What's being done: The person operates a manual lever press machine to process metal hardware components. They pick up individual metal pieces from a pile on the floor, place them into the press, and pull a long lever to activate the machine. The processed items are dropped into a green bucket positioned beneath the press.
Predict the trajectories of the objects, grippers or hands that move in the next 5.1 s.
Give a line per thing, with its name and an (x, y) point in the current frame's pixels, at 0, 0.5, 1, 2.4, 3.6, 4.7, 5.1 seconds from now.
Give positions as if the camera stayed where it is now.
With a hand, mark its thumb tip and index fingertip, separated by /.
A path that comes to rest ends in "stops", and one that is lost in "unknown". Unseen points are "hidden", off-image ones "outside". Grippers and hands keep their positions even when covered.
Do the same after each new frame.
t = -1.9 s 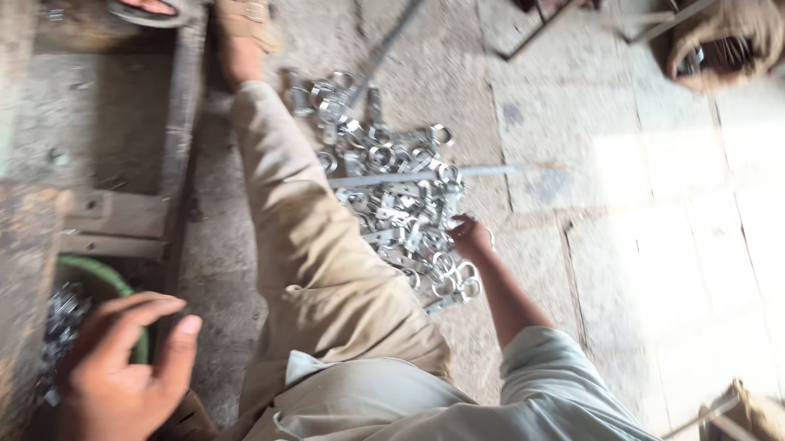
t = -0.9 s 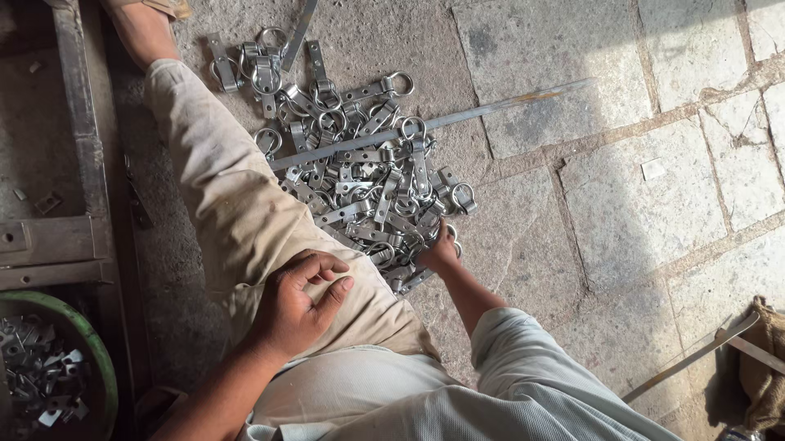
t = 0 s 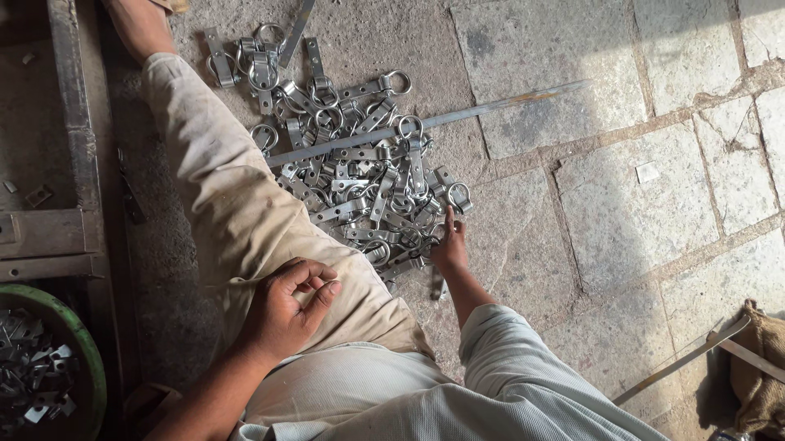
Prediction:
bunch of metal ring brackets: (432, 243) (430, 244) (461, 218) (192, 265) (214, 285) (134, 333) (119, 365)
left hand: (337, 286)/(332, 280) (330, 291)/(326, 283) (331, 281)/(327, 273) (217, 264)/(209, 255) (207, 296)/(174, 235) (124, 356)/(101, 297) (116, 377)/(94, 316)
right hand: (437, 252)/(453, 206) (435, 265)/(428, 217) (467, 224)/(501, 179) (243, 295)/(166, 276) (350, 174)/(342, 132) (404, 201)/(409, 175) (412, 201)/(426, 185)

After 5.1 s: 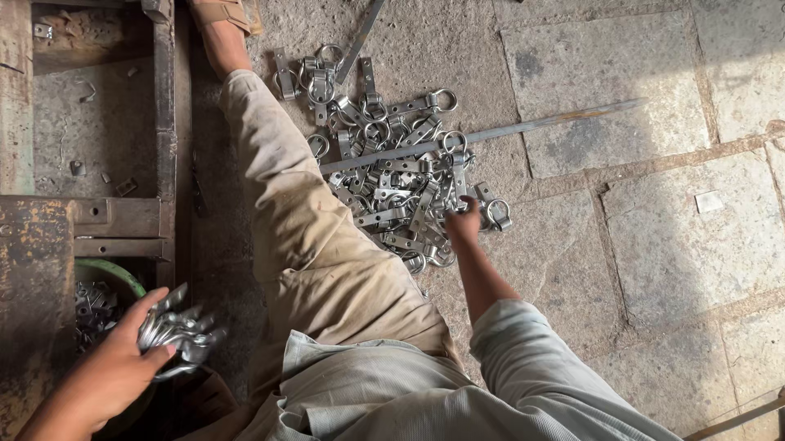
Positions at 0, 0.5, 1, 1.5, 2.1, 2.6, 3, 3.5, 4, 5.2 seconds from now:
bunch of metal ring brackets: (179, 333) (217, 295) (215, 316) (205, 315) (247, 324) (177, 314) (221, 304) (219, 306) (212, 309) (158, 323)
left hand: (176, 343)/(164, 287) (167, 330)/(162, 316) (181, 339)/(185, 336) (170, 343)/(171, 327) (166, 349)/(237, 280) (117, 368)/(154, 313) (171, 346)/(207, 311) (170, 344)/(204, 312) (170, 341)/(199, 312) (79, 366)/(125, 350)
right hand: (447, 211)/(462, 197) (425, 195)/(415, 158) (404, 213)/(387, 178) (407, 213)/(398, 177) (264, 298)/(223, 259) (415, 185)/(418, 164) (433, 207)/(452, 183) (444, 223)/(460, 196) (470, 159)/(484, 127) (375, 196)/(381, 168)

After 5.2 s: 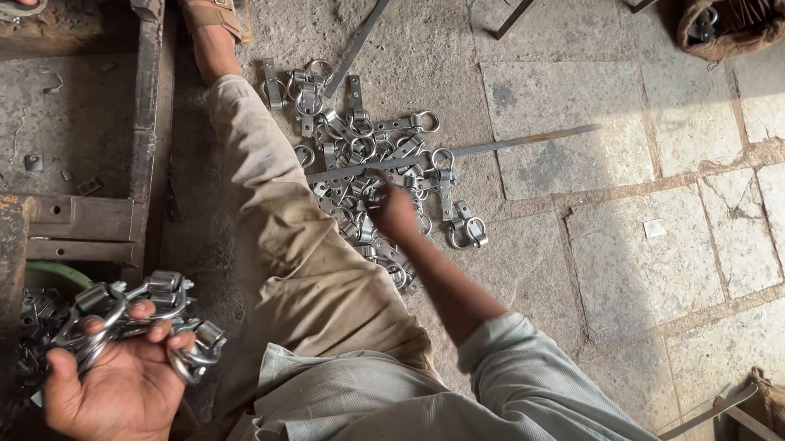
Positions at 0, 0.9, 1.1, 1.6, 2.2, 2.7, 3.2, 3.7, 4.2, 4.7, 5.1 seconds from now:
bunch of metal ring brackets: (141, 318) (161, 302) (163, 305) (153, 314) (133, 383) outside outside outside outside outside outside
metal ring bracket: hidden (439, 179) (426, 176) (418, 227) (109, 294) (17, 390) (172, 118) (58, 230) (60, 246) (63, 247) (51, 294)
left hand: (53, 361)/(103, 346) (86, 336)/(128, 327) (90, 334)/(131, 324) (76, 343)/(121, 334) (89, 387)/(142, 334) outside outside outside outside outside outside
right hand: (366, 203)/(373, 176) (439, 185)/(457, 166) (425, 208)/(421, 185) (421, 250)/(420, 224) (134, 288)/(110, 247) outside (131, 154)/(156, 140) (82, 272)/(81, 217) (90, 283)/(81, 241) (88, 284)/(81, 230) (64, 328)/(39, 272)

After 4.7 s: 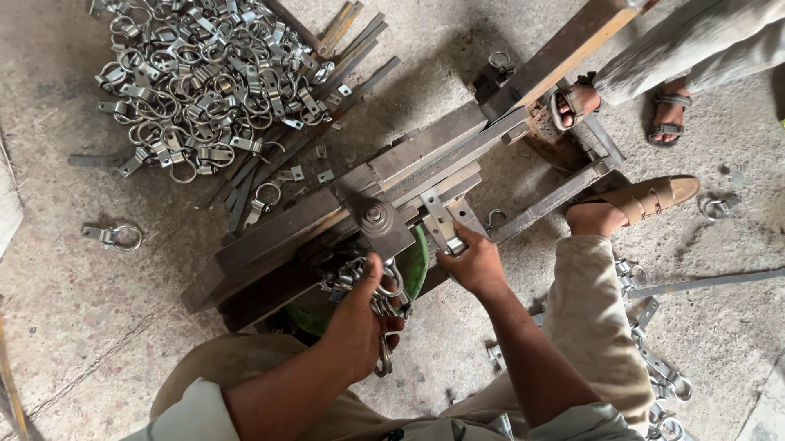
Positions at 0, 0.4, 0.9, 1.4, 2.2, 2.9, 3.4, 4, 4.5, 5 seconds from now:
bunch of metal ring brackets: (368, 284) (363, 283) (362, 275) (371, 281) (374, 285) (374, 283) (368, 284) (377, 289) (383, 303) (378, 294)
metal ring bracket: (444, 225) (425, 246) (424, 247) (441, 237) (425, 223) (422, 235) (490, 274) hidden hidden hidden
metal ring bracket: hidden hidden hidden hidden hidden hidden hidden (418, 298) (451, 228) (441, 233)
left hand: (369, 259)/(389, 290) (379, 260)/(388, 294) (382, 253)/(389, 285) (375, 249)/(385, 276) (372, 250)/(380, 278) (380, 251)/(387, 280) (377, 266)/(398, 286) (416, 298)/(419, 311) (408, 300)/(411, 320) (397, 284)/(402, 305)
right hand: (438, 256)/(455, 223) (414, 269)/(429, 229) (416, 270)/(426, 228) (430, 265)/(450, 234) (418, 246)/(434, 219) (409, 251)/(421, 225) (500, 245)/(492, 248) (427, 258)/(407, 271) (444, 252)/(462, 216) (432, 255)/(442, 213)

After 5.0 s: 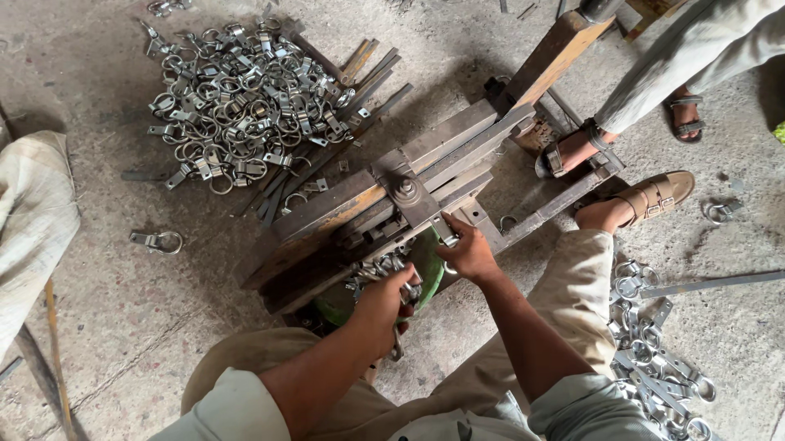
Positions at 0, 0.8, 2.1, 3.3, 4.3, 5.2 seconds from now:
bunch of metal ring brackets: (392, 277) (369, 259) (381, 260) (389, 264) stops
metal ring bracket: hidden hidden hidden (438, 264) (433, 232) (463, 205)
left hand: (408, 268)/(413, 287) (386, 242)/(394, 256) (398, 246)/(401, 250) (424, 262)/(426, 275) stops
right hand: (438, 250)/(446, 214) (445, 253)/(460, 223) (428, 240)/(436, 214) (444, 240)/(432, 240) (427, 245)/(437, 212) (454, 226)/(474, 207)

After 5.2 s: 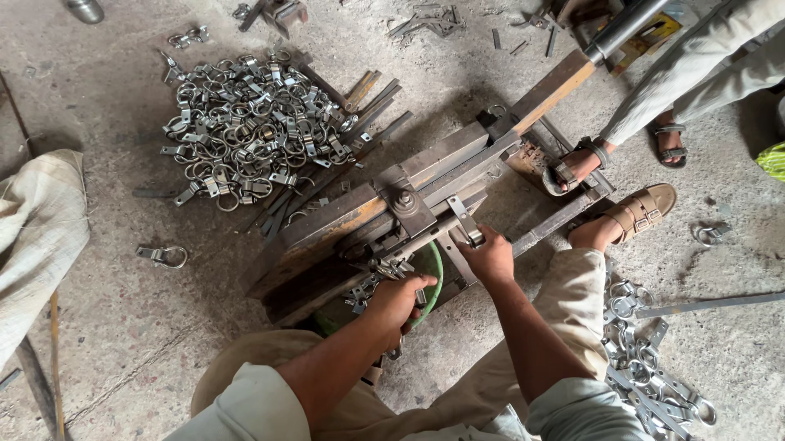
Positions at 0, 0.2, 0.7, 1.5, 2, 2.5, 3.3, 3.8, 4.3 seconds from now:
metal ring bracket: (466, 224) (452, 224) (438, 237) (504, 267) hidden hidden hidden hidden hidden
metal ring bracket: hidden hidden hidden hidden (428, 267) (487, 229) (442, 247) (462, 228) (450, 221)
left hand: (429, 280)/(432, 290) (427, 280)/(433, 289) (430, 282)/(425, 294) (426, 279)/(432, 287) (435, 284)/(444, 294) (431, 285)/(444, 294) (436, 284)/(448, 296) (432, 285)/(443, 298) (431, 284)/(441, 299)
right hand: (457, 245)/(477, 227) (444, 243)/(461, 225) (424, 246)/(441, 223) (512, 239)/(500, 241) (434, 246)/(420, 264) (465, 258)/(492, 225) (437, 269)/(444, 228) (458, 257)/(472, 236) (443, 244)/(458, 220)

